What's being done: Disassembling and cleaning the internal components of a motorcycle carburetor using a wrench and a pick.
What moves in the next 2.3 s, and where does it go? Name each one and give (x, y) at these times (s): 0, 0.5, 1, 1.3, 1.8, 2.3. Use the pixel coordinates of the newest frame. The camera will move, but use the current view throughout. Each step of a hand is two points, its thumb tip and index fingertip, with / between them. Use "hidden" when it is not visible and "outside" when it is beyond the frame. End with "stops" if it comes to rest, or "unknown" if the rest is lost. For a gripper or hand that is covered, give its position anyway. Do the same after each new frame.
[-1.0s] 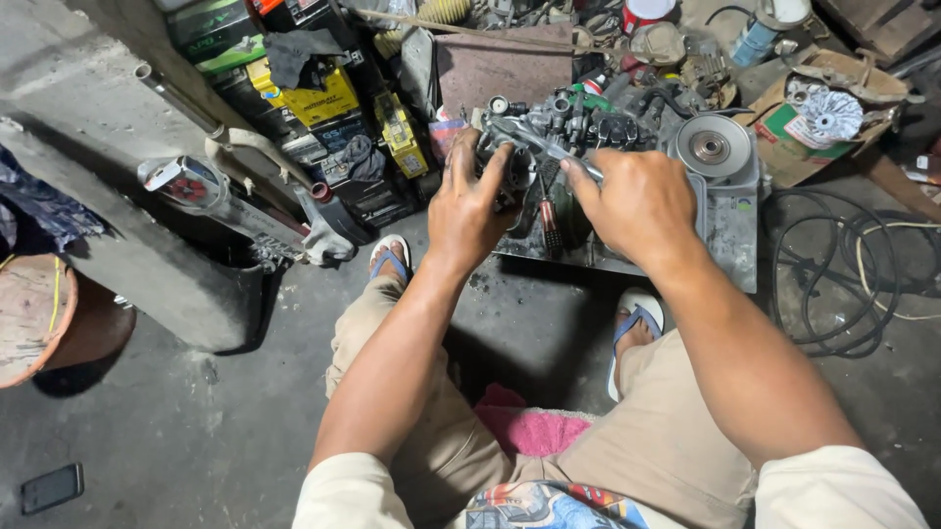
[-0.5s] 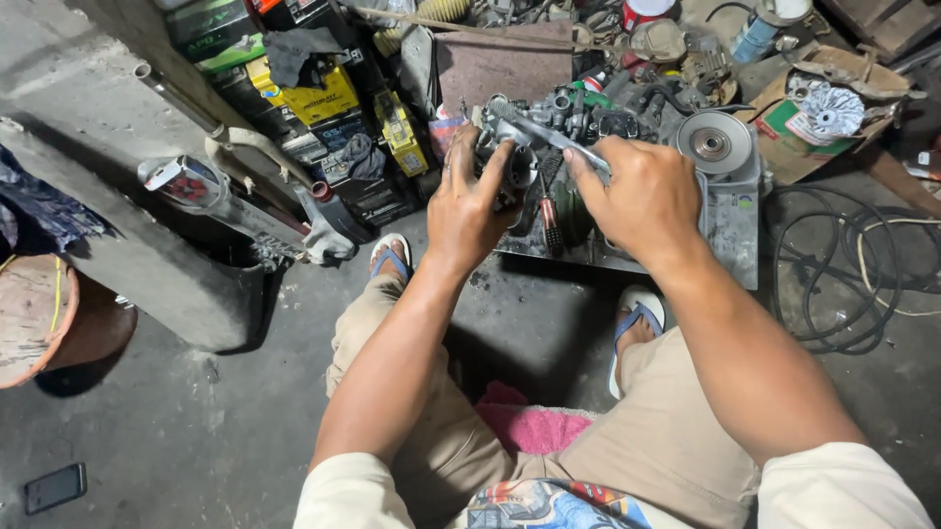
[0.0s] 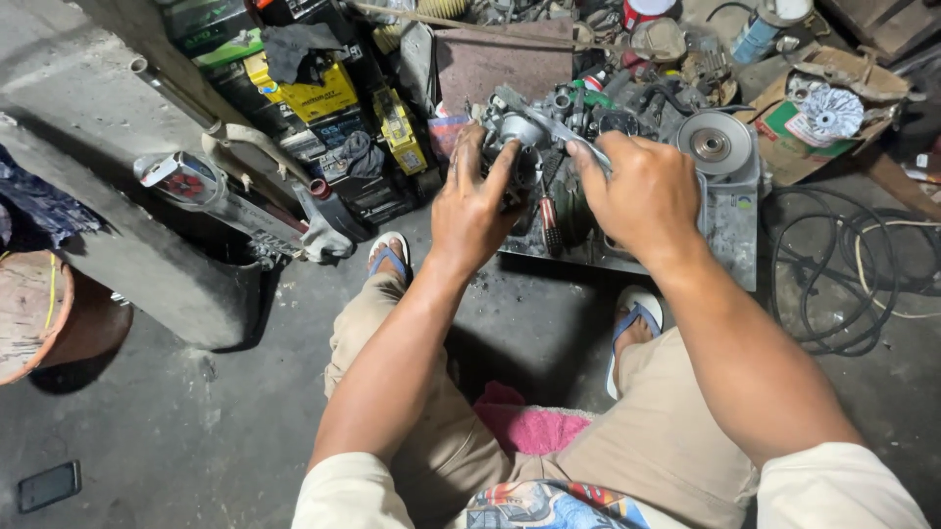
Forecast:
right hand: (581, 152)/(599, 152) (582, 156)/(603, 152) (579, 167)/(594, 160) (579, 162)/(599, 173) (594, 146)/(606, 154) (596, 156)/(612, 158)

